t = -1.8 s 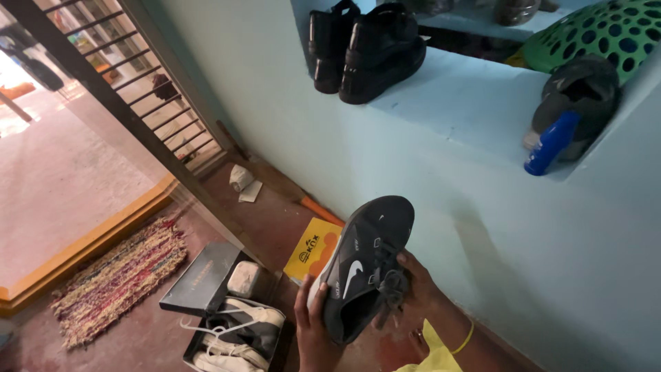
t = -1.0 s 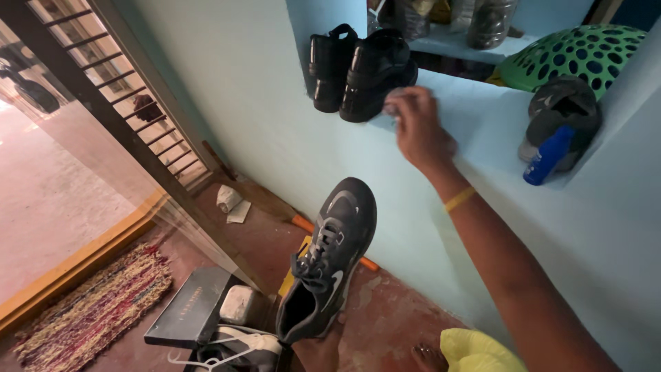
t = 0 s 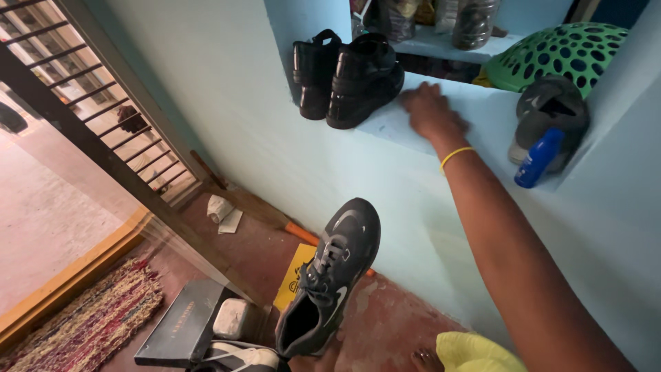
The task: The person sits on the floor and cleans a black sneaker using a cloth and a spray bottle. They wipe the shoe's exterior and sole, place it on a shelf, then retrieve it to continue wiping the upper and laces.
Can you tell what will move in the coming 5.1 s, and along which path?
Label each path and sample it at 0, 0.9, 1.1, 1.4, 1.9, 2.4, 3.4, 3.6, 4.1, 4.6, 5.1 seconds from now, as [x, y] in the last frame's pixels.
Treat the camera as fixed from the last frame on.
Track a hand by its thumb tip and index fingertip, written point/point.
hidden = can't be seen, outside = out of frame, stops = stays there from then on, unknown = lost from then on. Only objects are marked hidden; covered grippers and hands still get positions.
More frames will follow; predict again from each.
black sneaker with white swoosh: [330, 277] [334, 269] [338, 268] [337, 266] [322, 262] [379, 133] [404, 93] [400, 93] [394, 104] stops
purple-grey patterned cloth: [409, 100] [492, 80] [475, 90] [390, 121] [426, 181] [386, 301] [377, 318] [376, 316] [453, 233] [500, 238] [485, 233]
left hand: [342, 325]/[299, 297] [345, 325]/[311, 292] [347, 326]/[317, 296] [347, 327]/[320, 300] [337, 320]/[310, 298] [383, 179]/[340, 159] [416, 127]/[367, 106] [405, 130]/[359, 104] [438, 152]/[430, 127] [510, 155]/[553, 108] [505, 165]/[528, 116]
right hand: [416, 111]/[406, 104] [475, 86]/[487, 79] [455, 103]/[460, 101] [398, 144]/[385, 130] [437, 217]/[425, 188] [393, 300]/[382, 292] [379, 323]/[370, 316] [380, 319]/[369, 315] [473, 240]/[471, 218] [534, 242]/[539, 216] [507, 247]/[494, 227]

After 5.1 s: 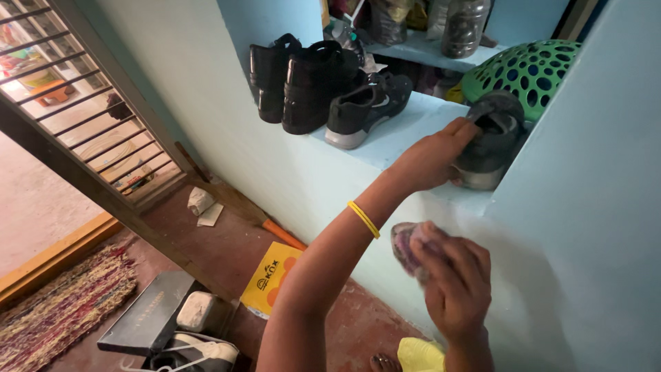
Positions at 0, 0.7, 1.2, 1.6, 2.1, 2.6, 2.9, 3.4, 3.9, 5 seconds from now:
dusty black sneaker with white swoosh: [490, 141] [429, 134] [311, 273] [290, 315] [280, 349] [277, 357] [266, 360] [252, 371] outside outside
small blue bottle: [462, 178] [462, 178] [462, 178] [462, 178] [462, 178] [327, 300] [308, 307] [247, 322] outside outside
purple-grey patterned cloth: [413, 248] [414, 236] [399, 266] [364, 309] [363, 317] [362, 325] [361, 330] [315, 339] [280, 339] hidden
left hand: [455, 181]/[476, 135] [404, 210]/[393, 193] [324, 324]/[303, 316] [304, 346]/[282, 330] [296, 357]/[274, 348] [295, 366]/[274, 356] [282, 364]/[260, 357] [262, 341]/[240, 327] [268, 356]/[253, 337] [256, 356]/[232, 347]
right hand: [433, 263]/[420, 244] [433, 233]/[421, 217] [387, 236]/[401, 241] [342, 291]/[341, 280] [349, 318]/[342, 298] [361, 325]/[360, 312] [346, 305]/[349, 297] [318, 305]/[316, 291] [256, 343]/[261, 328] [219, 337]/[229, 330]

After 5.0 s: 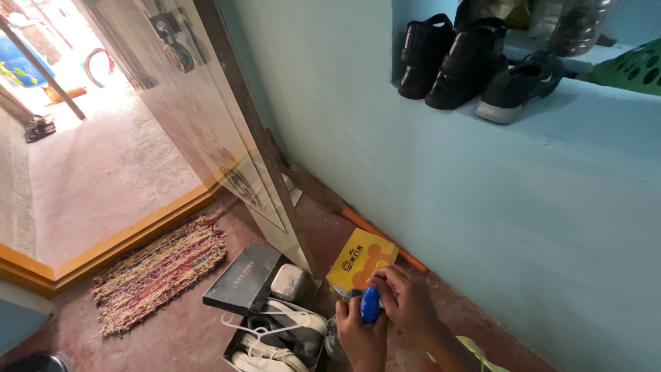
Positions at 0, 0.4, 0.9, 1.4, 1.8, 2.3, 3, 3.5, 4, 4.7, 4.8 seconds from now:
dusty black sneaker with white swoosh: [339, 333] [335, 339] [374, 318] [362, 320] [354, 326] [358, 327] [359, 326] [348, 330] [329, 334] [305, 341] [306, 341]
small blue bottle: [370, 305] [363, 306] [346, 306] [334, 314] [306, 320] [312, 319] [314, 319] [308, 323] [284, 321] [325, 305] [328, 303]
purple-grey patterned cloth: hidden hidden [404, 283] [381, 306] [356, 312] [370, 301] [375, 303] [375, 305] [365, 291] [361, 312] [362, 314]
left hand: [385, 311]/[363, 299] [381, 313]/[362, 302] [373, 304]/[359, 307] [362, 323]/[355, 313] [342, 317]/[333, 322] [349, 321]/[338, 322] [352, 321]/[340, 322] [347, 323]/[333, 320] [320, 325]/[299, 327] [343, 326]/[322, 312] [343, 326]/[323, 313]
right hand: [372, 279]/[376, 276] [365, 289]/[369, 278] [406, 280]/[403, 252] [372, 285]/[379, 284] [378, 307]/[374, 300] [377, 283]/[378, 285] [377, 272]/[370, 262] [375, 288]/[365, 273] [372, 287]/[363, 268] [370, 287]/[349, 294] [369, 287]/[353, 295]

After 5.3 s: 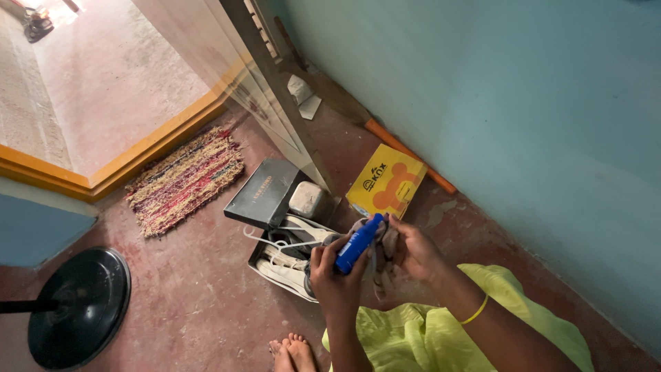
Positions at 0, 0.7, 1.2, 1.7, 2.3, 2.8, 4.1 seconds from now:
dusty black sneaker with white swoosh: [322, 271] [311, 277] [310, 280] [357, 252] [364, 252] [357, 252] [379, 243]
small blue bottle: [358, 244] [360, 246] [357, 245] [350, 240] [364, 240] [367, 241] [581, 133]
purple-grey patterned cloth: [384, 246] [382, 250] [380, 250] [390, 223] [397, 241] [400, 231] [530, 193]
left hand: [367, 253]/[346, 238] [367, 253]/[349, 239] [365, 251]/[346, 237] [359, 245]/[344, 237] [374, 252]/[355, 235] [379, 257]/[359, 233] [377, 226]/[367, 232]
right hand: [393, 213]/[372, 217] [387, 224]/[366, 226] [387, 222]/[371, 227] [391, 209]/[380, 211] [400, 199]/[384, 210] [391, 211]/[385, 215] [569, 143]/[578, 131]

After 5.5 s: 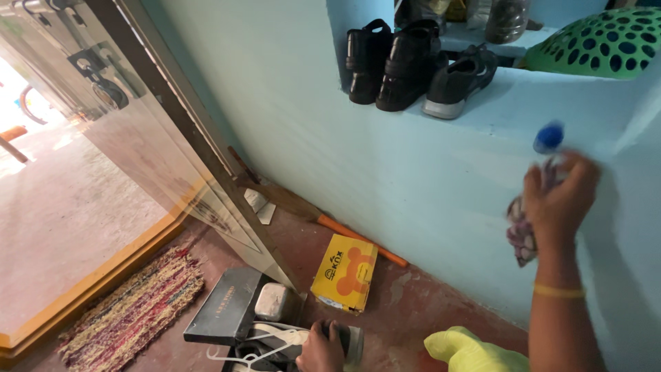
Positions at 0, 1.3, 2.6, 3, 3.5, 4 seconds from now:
dusty black sneaker with white swoosh: [336, 343] [334, 313] [268, 334] [277, 330] stops
purple-grey patterned cloth: [529, 215] [388, 268] [302, 344] [311, 316] [319, 344] [317, 331]
left hand: [335, 322]/[323, 320] [336, 327]/[331, 322] outside/[295, 346] outside/[312, 339] outside/[304, 354] outside/[309, 358]
right hand: [528, 173]/[554, 168] [382, 253]/[383, 252] [319, 363]/[307, 350] [318, 329]/[303, 310] outside [322, 326]/[307, 310]

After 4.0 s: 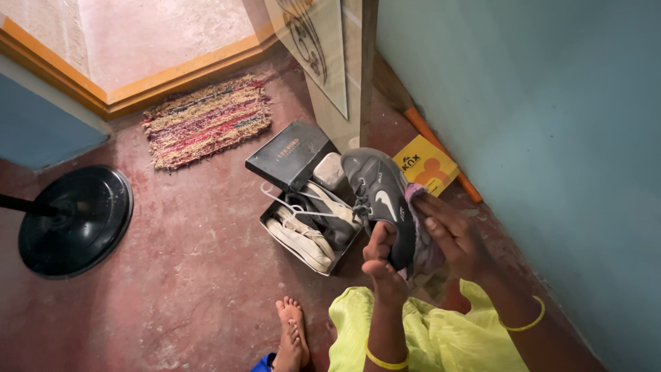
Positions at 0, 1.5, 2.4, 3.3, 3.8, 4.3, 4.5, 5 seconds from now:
dusty black sneaker with white swoosh: [384, 207] [380, 202] [376, 203] [404, 196] [429, 213] [422, 210] [421, 210] [389, 200]
purple-grey patterned cloth: [420, 222] [411, 228] [409, 251] [430, 251] [447, 299] [457, 273] [459, 278] [440, 261]
left hand: [366, 272]/[400, 242] [335, 251]/[372, 223] [374, 223]/[370, 238] [415, 245]/[391, 262] [433, 260]/[404, 266] [414, 250]/[400, 261] [411, 251]/[398, 260] [406, 236]/[395, 254]
right hand: [430, 220]/[417, 197] [406, 262]/[397, 252] [422, 259]/[416, 252] [436, 262]/[430, 252] [456, 229]/[451, 218] [492, 252]/[485, 243] [495, 251]/[496, 239] [458, 248]/[448, 237]

